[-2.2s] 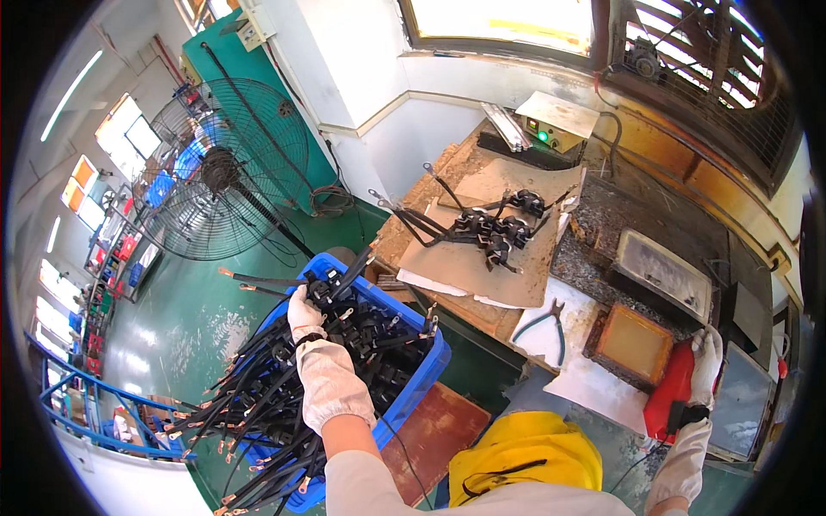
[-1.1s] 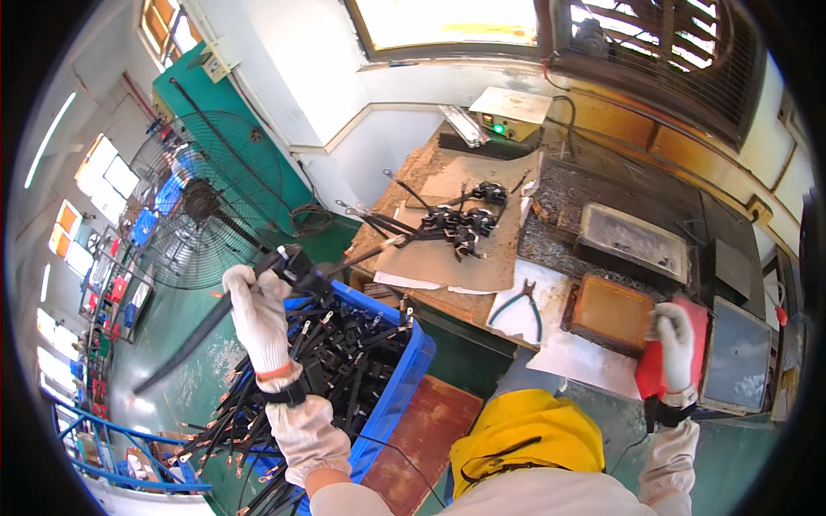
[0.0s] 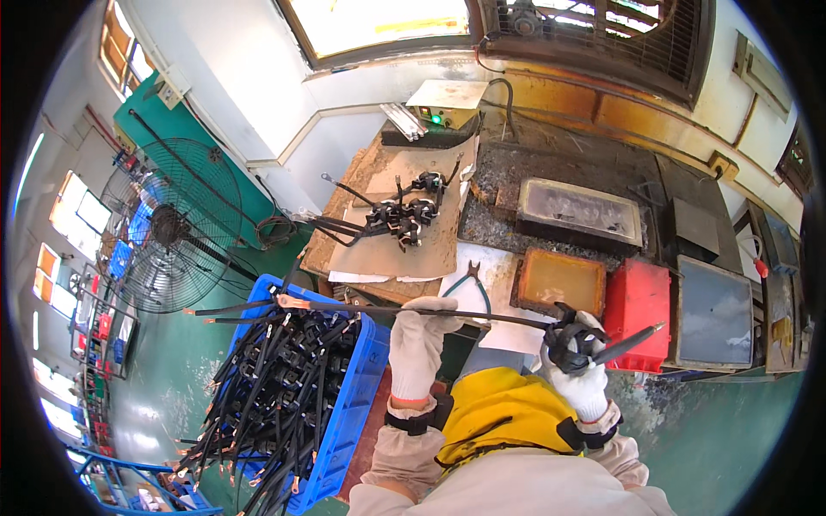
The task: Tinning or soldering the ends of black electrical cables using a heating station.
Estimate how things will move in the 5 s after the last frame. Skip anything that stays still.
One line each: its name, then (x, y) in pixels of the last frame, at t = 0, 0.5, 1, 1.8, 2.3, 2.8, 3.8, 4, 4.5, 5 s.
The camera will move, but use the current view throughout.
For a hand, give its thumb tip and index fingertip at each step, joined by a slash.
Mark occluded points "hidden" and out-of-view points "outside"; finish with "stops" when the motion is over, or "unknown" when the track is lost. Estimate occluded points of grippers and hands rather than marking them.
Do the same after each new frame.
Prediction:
black cable assembly with lugs: (572, 344) (611, 323) (591, 354) (598, 341) (601, 338) (632, 269) (636, 256) stops
left hand: (408, 315)/(437, 302) (489, 332)/(500, 362) (504, 324)/(513, 325) (520, 318)/(522, 336) (521, 320)/(523, 328) (559, 291)/(549, 273) (582, 248)/(568, 237) (580, 248)/(566, 239) (576, 245)/(571, 244) (579, 241)/(575, 248)
right hand: (592, 327)/(577, 323) (606, 337)/(629, 313) (593, 364)/(600, 335) (606, 340)/(603, 331) (607, 342)/(610, 327) (644, 276)/(643, 256) (642, 260)/(641, 251) stops

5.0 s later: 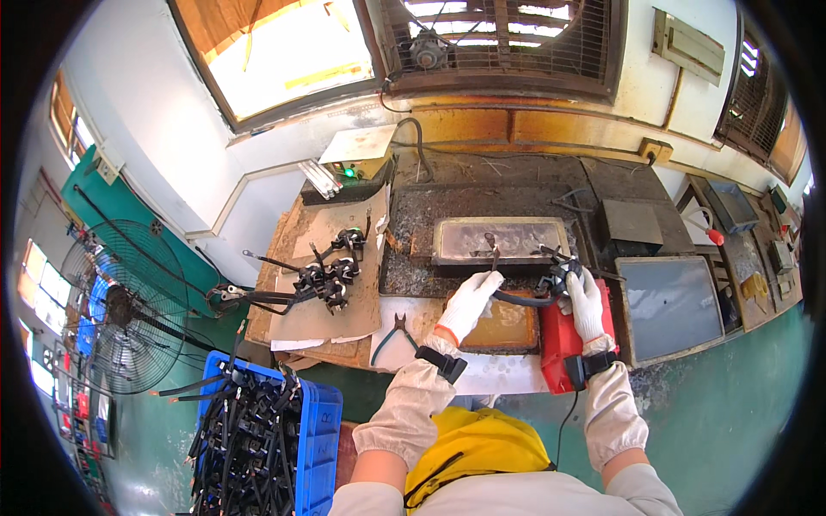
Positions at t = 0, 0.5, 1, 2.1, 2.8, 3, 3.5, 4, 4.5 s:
left hand: (498, 275)/(499, 281) (501, 270)/(502, 282) (502, 270)/(503, 282) (498, 273)/(500, 282) (502, 272)/(504, 282) (504, 273)/(506, 283) (506, 274)/(508, 278) (507, 279)/(506, 274) (507, 283)/(499, 260)
right hand: (573, 274)/(569, 268) (575, 273)/(570, 269) (576, 273)/(571, 269) (574, 274)/(569, 269) (575, 274)/(570, 269) (577, 275)/(571, 267) (578, 275)/(573, 265) (578, 277)/(574, 263) (577, 287)/(588, 261)

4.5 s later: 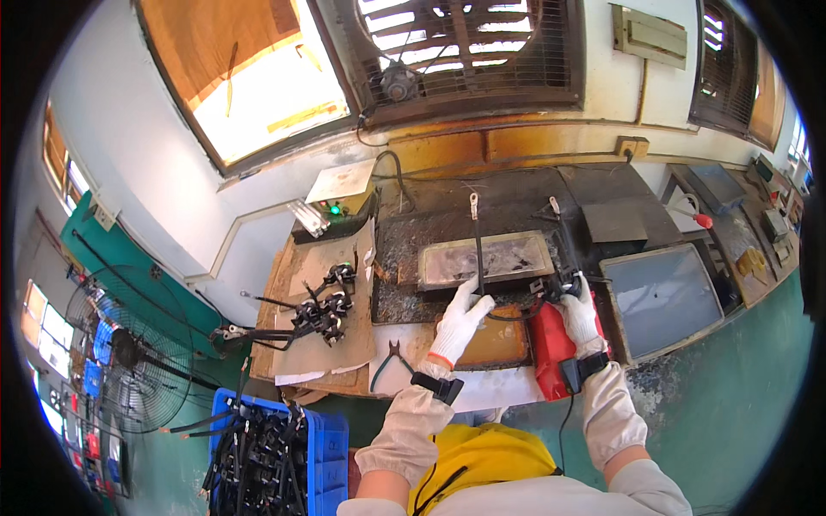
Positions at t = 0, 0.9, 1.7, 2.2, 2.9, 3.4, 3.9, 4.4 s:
black cable assembly with lugs: (559, 286) (573, 281) (551, 285) (388, 292) (349, 321) stops
left hand: (489, 300)/(481, 279) (488, 298)/(468, 270) (542, 294)/(526, 284) (384, 302)/(370, 297) (345, 327)/(336, 318) (343, 324)/(338, 313) (308, 356)/(309, 346) (236, 408)/(232, 405)
right hand: (563, 294)/(571, 268) (566, 291)/(578, 267) (555, 291)/(561, 264) (554, 286)/(552, 268) (567, 283)/(560, 270) (571, 281)/(564, 269) (569, 278)/(561, 266) (572, 275)/(564, 263)

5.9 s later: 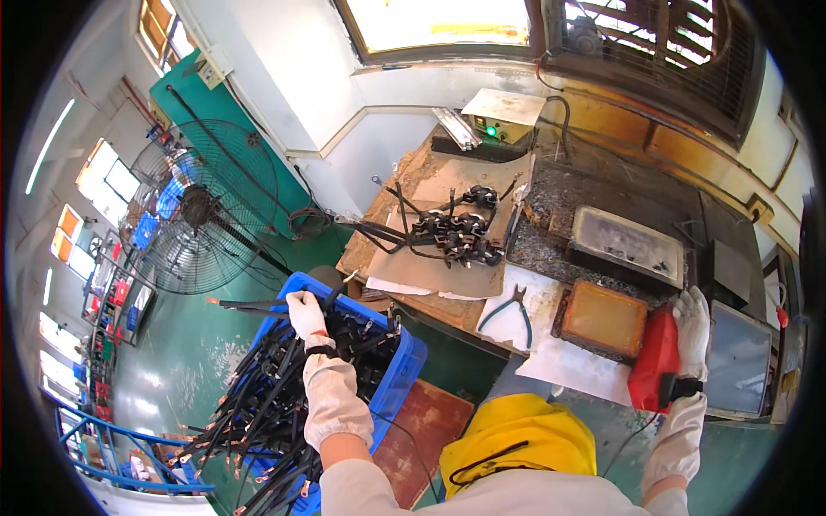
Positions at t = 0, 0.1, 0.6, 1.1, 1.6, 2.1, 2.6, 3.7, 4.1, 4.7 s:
black cable assembly with lugs: (324, 303) (318, 306) (368, 327) (559, 360) (605, 360) (640, 352) (639, 375) (634, 371) (659, 345) (679, 297)
left hand: (307, 291)/(304, 295) (299, 294)/(298, 298) (360, 344)/(358, 343) (553, 395)/(550, 393) (542, 362)/(544, 351) (456, 345)/(484, 331) (549, 358)/(561, 370) (566, 359)/(572, 369) (576, 341)/(574, 329) (627, 307)/(611, 282)
right hand: (700, 301)/(694, 288) (706, 303)/(699, 289) (602, 362)/(596, 346) (544, 374)/(557, 339) (578, 389)/(608, 331) (613, 363)/(643, 329) (642, 388)/(651, 362) (640, 379)/(631, 370) (666, 351)/(659, 339) (684, 305)/(675, 299)

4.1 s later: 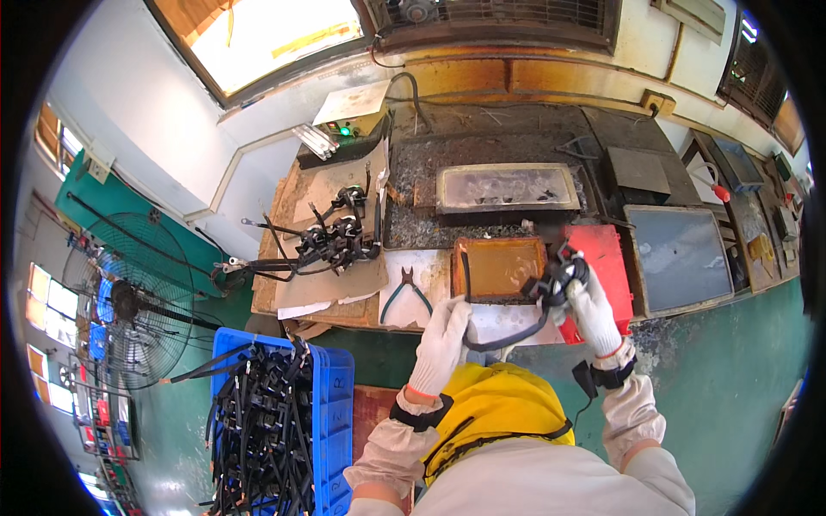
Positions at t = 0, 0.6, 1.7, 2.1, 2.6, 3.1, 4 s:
black cable assembly with lugs: (560, 277) (570, 220) (567, 220) stops
left hand: (461, 305)/(460, 293) (508, 252)/(488, 233) (502, 235)/(490, 229) (499, 235)/(491, 230) (494, 229)/(494, 229) (495, 222)/(498, 233) (495, 220)/(498, 231)
right hand: (573, 279)/(562, 270) (584, 225)/(574, 222) (572, 218)/(564, 224) stops

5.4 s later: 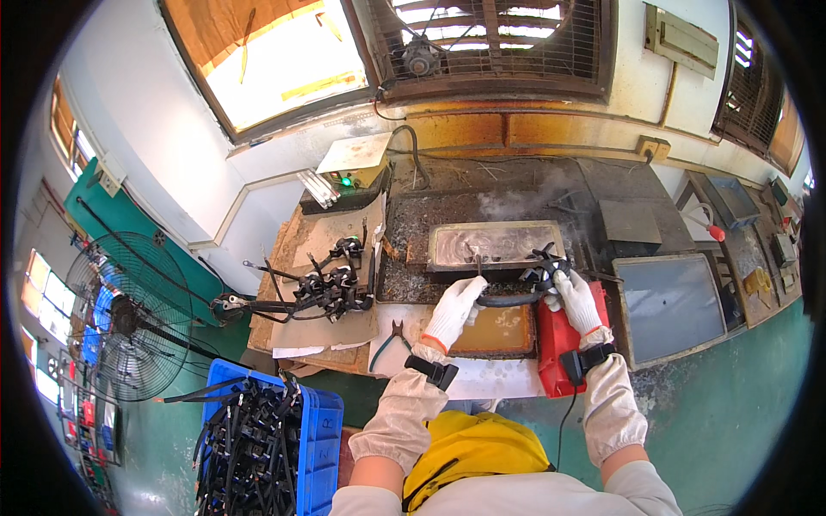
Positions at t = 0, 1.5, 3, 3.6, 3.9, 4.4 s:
black cable assembly with lugs: (549, 275) (551, 275) (560, 280) (504, 269) (383, 277) (332, 287)
left hand: (481, 280)/(483, 286) (482, 292)/(476, 282) (549, 282)/(534, 267) (487, 271)/(473, 265) (371, 282)/(355, 276) (321, 290)/(312, 287)
right hand: (559, 273)/(551, 275) (563, 275)/(554, 274) (569, 294)/(573, 266) (570, 285)/(550, 260) (571, 278)/(553, 262) (579, 274)/(558, 262)

